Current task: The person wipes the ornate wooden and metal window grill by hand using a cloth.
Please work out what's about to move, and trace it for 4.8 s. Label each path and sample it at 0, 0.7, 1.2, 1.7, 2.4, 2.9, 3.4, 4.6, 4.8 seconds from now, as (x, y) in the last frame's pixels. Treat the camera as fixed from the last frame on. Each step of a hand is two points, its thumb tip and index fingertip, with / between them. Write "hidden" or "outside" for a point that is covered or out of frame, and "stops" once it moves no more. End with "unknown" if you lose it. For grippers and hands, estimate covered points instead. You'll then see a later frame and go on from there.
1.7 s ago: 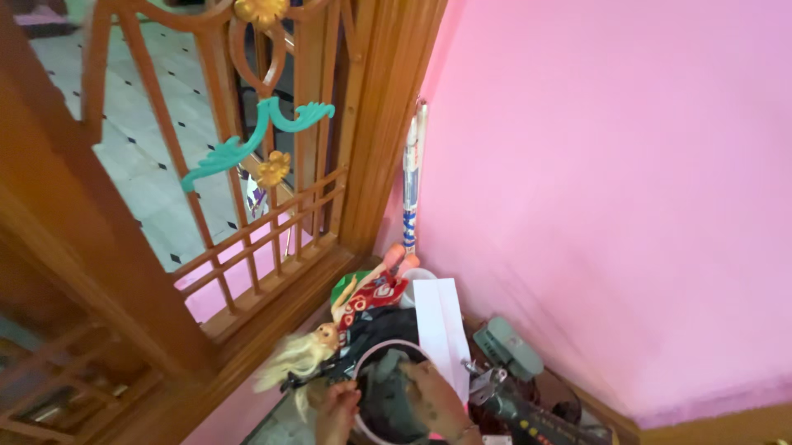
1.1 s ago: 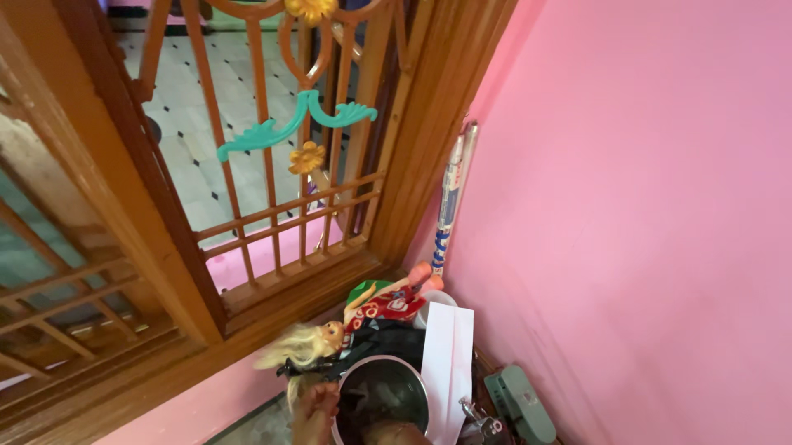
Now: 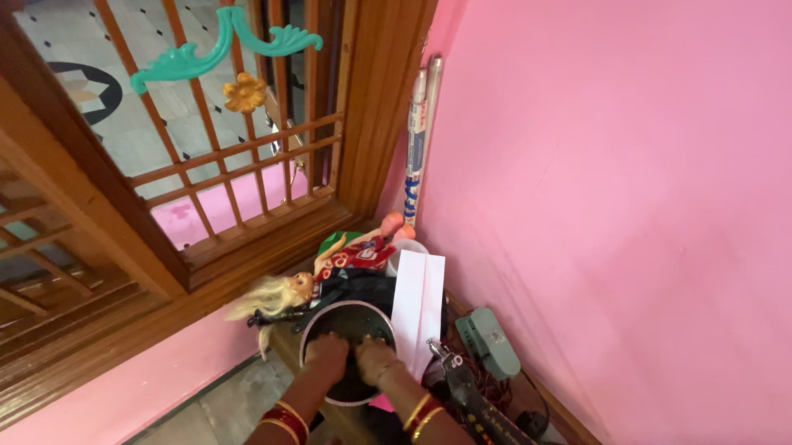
grey cloth: (353, 356) (368, 329) (349, 354) (350, 358) (356, 368) (366, 343) (368, 344) (354, 342) (354, 339)
left hand: (337, 356)/(338, 351) (350, 318)/(342, 318) (351, 350)/(346, 339) (348, 375)/(360, 337) (344, 371)/(344, 360) (368, 349)/(363, 333) (360, 351)/(354, 353) (359, 351)/(334, 324) (363, 348)/(349, 333)
right hand: (364, 363)/(362, 358) (406, 316)/(399, 307) (344, 358)/(339, 337) (360, 366)/(349, 360) (367, 376)/(361, 360) (348, 371)/(349, 328) (381, 329)/(361, 320) (364, 316)/(354, 333) (373, 310)/(345, 319)

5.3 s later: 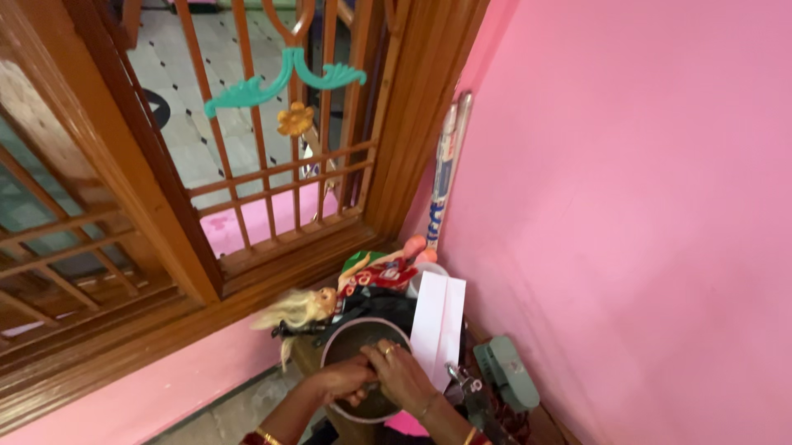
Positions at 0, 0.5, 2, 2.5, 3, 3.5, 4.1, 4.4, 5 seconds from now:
grey cloth: (371, 375) (373, 371) (312, 340) (271, 344) (135, 368) outside outside outside (118, 242)
wood-framed glass window shutter: (56, 204) (56, 204) (56, 204) (56, 204) (56, 204) (56, 204) outside outside outside
left hand: (381, 375)/(386, 369) (359, 366)/(360, 358) (296, 338)/(293, 318) (255, 344)/(243, 304) (114, 343)/(99, 304) outside outside outside (59, 275)/(25, 216)
right hand: (382, 372)/(366, 346) (369, 364)/(377, 369) (340, 354)/(334, 329) (314, 344)/(322, 343) (185, 347)/(200, 328) (42, 291)/(38, 287) outside (43, 219)/(50, 206) (190, 217)/(194, 209)

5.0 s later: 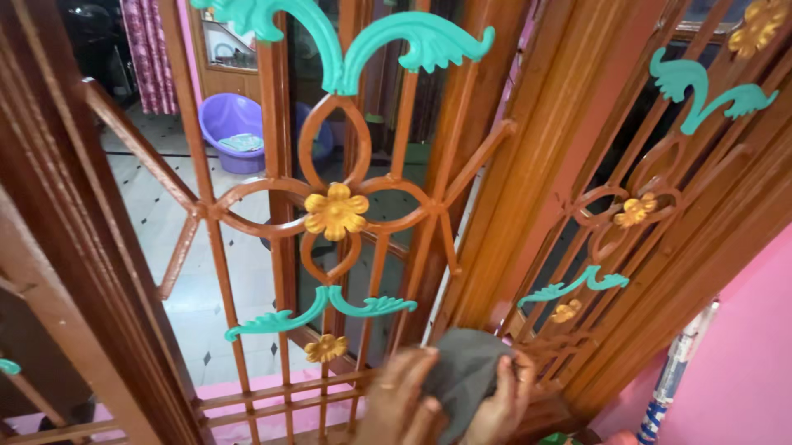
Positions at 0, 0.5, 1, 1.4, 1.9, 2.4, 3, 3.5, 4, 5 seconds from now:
grey cloth: (465, 373) (498, 397) (493, 402) (471, 402) (456, 409) (422, 382) (290, 167) (316, 292) (289, 183) (283, 247)
wood-framed glass window shutter: (365, 204) (397, 208) (428, 212) (454, 213) (463, 224) (448, 189) stops
left hand: (442, 397)/(435, 347) (423, 310)/(401, 290) (422, 299)/(406, 283) (423, 295)/(411, 273) (424, 292)/(422, 273) (397, 337)/(407, 331) (197, 145)/(141, 89) (258, 194)/(211, 176) (218, 200)/(193, 176) (233, 185)/(190, 169)
right hand: (504, 358)/(503, 350) (540, 377)/(534, 368) (534, 374)/(527, 367) (510, 369)/(499, 361) (491, 374)/(482, 366) (464, 364)/(457, 346) (220, 211)/(227, 150) (331, 300)/(316, 284) (287, 173)/(308, 133) (329, 243)/(302, 220)

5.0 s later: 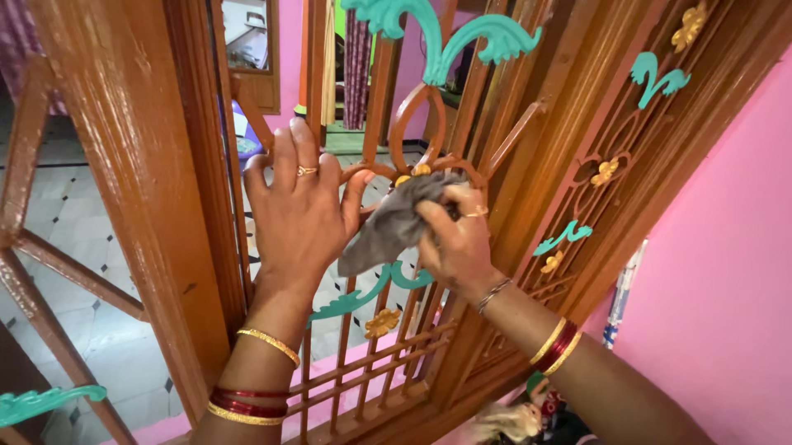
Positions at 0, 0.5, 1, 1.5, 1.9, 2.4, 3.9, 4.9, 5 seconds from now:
grey cloth: (400, 220) (493, 96) (465, 124) (511, 71) (468, 190) (493, 131) (386, 232) (389, 42) (373, 72)
left hand: (366, 171)/(321, 160) (368, 169)/(324, 161) (365, 170)/(324, 165) (366, 166)/(317, 166) (364, 163)/(317, 168) (364, 166)/(315, 170) (357, 171)/(314, 155) (321, 209)/(250, 138) (311, 225)/(239, 142)
right hand: (432, 213)/(425, 194) (497, 56)/(541, 51) (456, 125)/(482, 105) (501, 80)/(552, 39) (454, 210)/(461, 175) (504, 140)/(506, 116) (392, 254)/(394, 225) (286, 63)/(299, 3) (278, 79)/(288, 39)

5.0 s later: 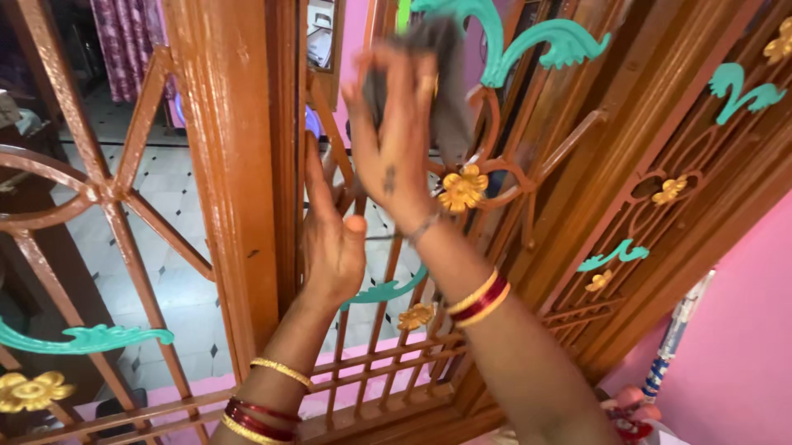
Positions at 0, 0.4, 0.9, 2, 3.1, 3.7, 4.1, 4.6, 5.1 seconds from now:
grey cloth: (433, 87) (389, 289) hidden (307, 242) (345, 324) (421, 268) (410, 252) (424, 268) (478, 260)
wood-framed glass window shutter: (507, 179) (507, 179) (507, 179) (507, 179) (507, 179) (440, 195) (434, 185) (473, 194) (517, 196)
left hand: (362, 225)/(306, 145) (320, 216)/(333, 146) (369, 342)/(341, 247) (337, 201)/(264, 167) (347, 174)/(334, 207) (351, 172)/(336, 200) (352, 170)/(331, 217) (355, 170)/(334, 203) (354, 173)/(330, 212)
right hand: (346, 91)/(358, 55) (364, 311)/(345, 273) (227, 22)/outside (291, 290)/(309, 236) (374, 349)/(362, 337) (441, 269)/(428, 278) (442, 282)/(430, 281) (451, 251)/(436, 247) (523, 256)/(518, 217)

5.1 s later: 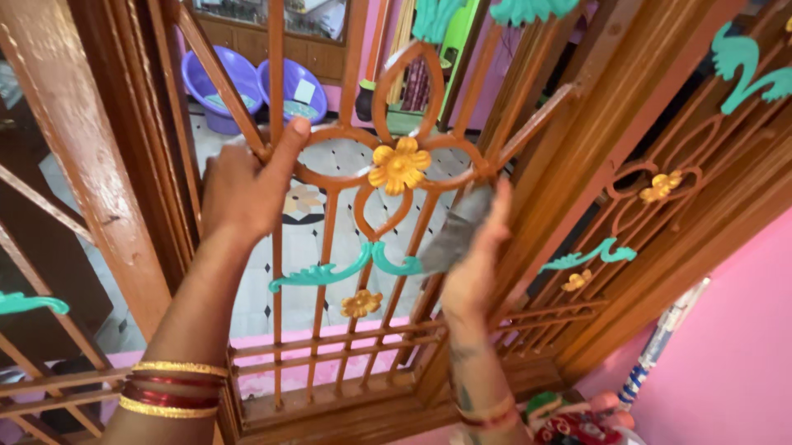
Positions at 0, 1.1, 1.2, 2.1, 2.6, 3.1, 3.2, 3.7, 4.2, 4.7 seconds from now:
grey cloth: (455, 235) (405, 317) (417, 322) (386, 318) (433, 228) (384, 259) (403, 257) (441, 180) (522, 78) (493, 160)
wood-framed glass window shutter: (501, 161) (509, 180) stops
left hand: (306, 125)/(288, 173) (300, 124)/(284, 161) (296, 123)/(280, 172) (293, 127)/(278, 183) (289, 135)/(272, 175) (289, 126)/(272, 175) (292, 128)/(273, 180) (287, 128)/(269, 187) (291, 127)/(269, 177) (288, 126)/(265, 181)
right hand: (504, 231)/(505, 187) (407, 307)/(435, 278) (412, 322)/(441, 294) (391, 280)/(390, 269) (433, 227)/(478, 197) (411, 283)/(400, 267) (440, 261)/(429, 248) (406, 198)/(418, 165) (509, 107)/(506, 91) (486, 198)/(464, 162)

